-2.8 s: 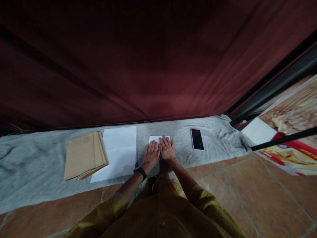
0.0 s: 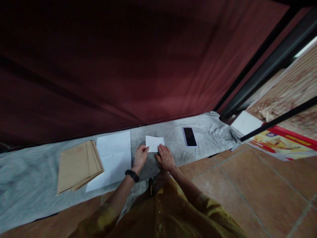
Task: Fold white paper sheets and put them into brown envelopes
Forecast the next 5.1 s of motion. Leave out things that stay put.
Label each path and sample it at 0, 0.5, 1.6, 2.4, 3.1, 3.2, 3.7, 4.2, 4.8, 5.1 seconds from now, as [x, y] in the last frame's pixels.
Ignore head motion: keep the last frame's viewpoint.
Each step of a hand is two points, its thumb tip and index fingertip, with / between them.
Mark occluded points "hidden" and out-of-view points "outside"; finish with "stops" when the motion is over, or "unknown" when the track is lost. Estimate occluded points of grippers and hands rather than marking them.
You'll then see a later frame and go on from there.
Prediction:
folded white paper: [155, 143] [160, 142] [157, 152] [156, 154] [159, 147] [160, 147] [161, 152] stops
left hand: [149, 147]/[149, 150] [158, 158]/[160, 158] [148, 155]/[149, 158] [148, 158]/[149, 160] [150, 153]/[150, 153] [153, 155]/[152, 154] [151, 156]/[151, 153] [152, 155]/[152, 150] [151, 155]/[153, 150] [161, 169]/[165, 161]
right hand: [157, 156]/[158, 147] [161, 147]/[158, 147] [156, 159]/[154, 151] [162, 161]/[165, 151] [164, 153]/[160, 150] [164, 151]/[161, 150] [171, 151]/[172, 153] [174, 154]/[173, 157] [173, 155]/[175, 157] [174, 155]/[177, 156]

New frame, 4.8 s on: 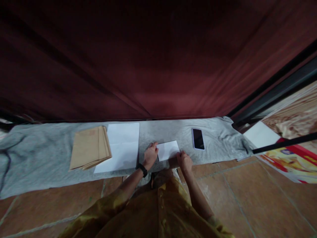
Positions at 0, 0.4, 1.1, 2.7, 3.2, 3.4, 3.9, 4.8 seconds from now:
brown envelope: [85, 147] [85, 147] [85, 147] hidden hidden [137, 146] [143, 150] [149, 158]
left hand: [158, 150]/[160, 145] [165, 165]/[171, 159] [164, 173]/[168, 159] unknown
right hand: [179, 154]/[181, 156] [180, 154]/[182, 155] [167, 158]/[168, 150] [167, 160]/[168, 151] [166, 156]/[165, 150] [160, 155]/[157, 151] [159, 157]/[157, 157] [160, 161]/[158, 160]

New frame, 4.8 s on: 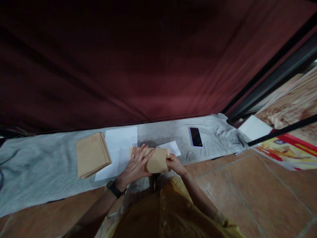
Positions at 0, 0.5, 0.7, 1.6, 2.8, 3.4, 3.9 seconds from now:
brown envelope: [150, 159] [146, 160] [146, 159] [147, 161] [142, 159] [143, 159] [145, 157]
left hand: [151, 171]/[153, 151] [145, 169]/[150, 150] [145, 168]/[149, 150] [147, 169]/[152, 151] [143, 169]/[142, 150] [145, 168]/[144, 150] [148, 168]/[148, 149]
right hand: [161, 161]/[159, 161] [163, 159]/[161, 156] [168, 155]/[166, 151] [161, 157]/[160, 156] [181, 149]/[179, 147] [179, 155]/[179, 157] [169, 152]/[169, 155]

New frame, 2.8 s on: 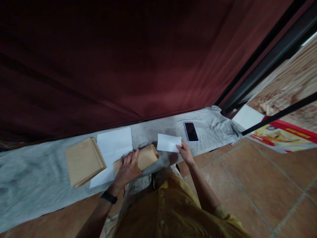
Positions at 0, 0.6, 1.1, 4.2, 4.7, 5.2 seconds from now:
folded white paper: [169, 143] [166, 150] [162, 151] hidden hidden hidden
brown envelope: [137, 161] [137, 161] [140, 158] [152, 143] [150, 143] [149, 142]
right hand: [177, 146]/[175, 144] [174, 152]/[174, 154] [164, 150]/[165, 153] [158, 154]/[160, 157] [166, 159]/[163, 153] [161, 156]/[160, 156]

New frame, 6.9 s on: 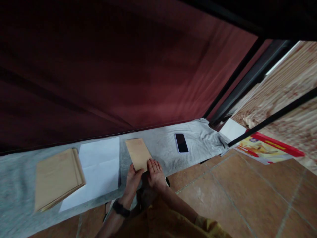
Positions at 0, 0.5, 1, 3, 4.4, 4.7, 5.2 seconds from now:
brown envelope: [139, 154] [142, 160] [142, 163] [168, 145] [168, 143] [169, 143] [170, 146]
left hand: [145, 168]/[141, 162] [129, 157]/[130, 155] [127, 160]/[126, 160] [132, 175]/[131, 174] [129, 184]/[129, 183] [127, 186]/[127, 185] [96, 181]/[94, 173]

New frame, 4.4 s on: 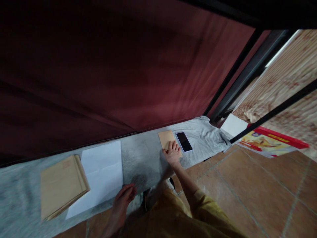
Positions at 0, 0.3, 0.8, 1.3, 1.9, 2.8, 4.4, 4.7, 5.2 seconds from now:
brown envelope: [60, 185] [60, 185] [60, 185] [55, 187] [57, 186] [56, 190] [138, 157] stops
left hand: [133, 188]/[132, 186] [131, 190]/[131, 188] [100, 187]/[97, 179] [73, 201]/[69, 194] [70, 204]/[68, 197] [52, 210]/[40, 212] [143, 175]/[134, 163] [140, 174]/[136, 163] [138, 174]/[137, 166]
right hand: [164, 150]/[171, 142] [165, 150]/[172, 143] [155, 164]/[155, 155] [154, 167]/[153, 158] [154, 167]/[153, 158] [154, 167]/[154, 159] [152, 171]/[151, 163] stops

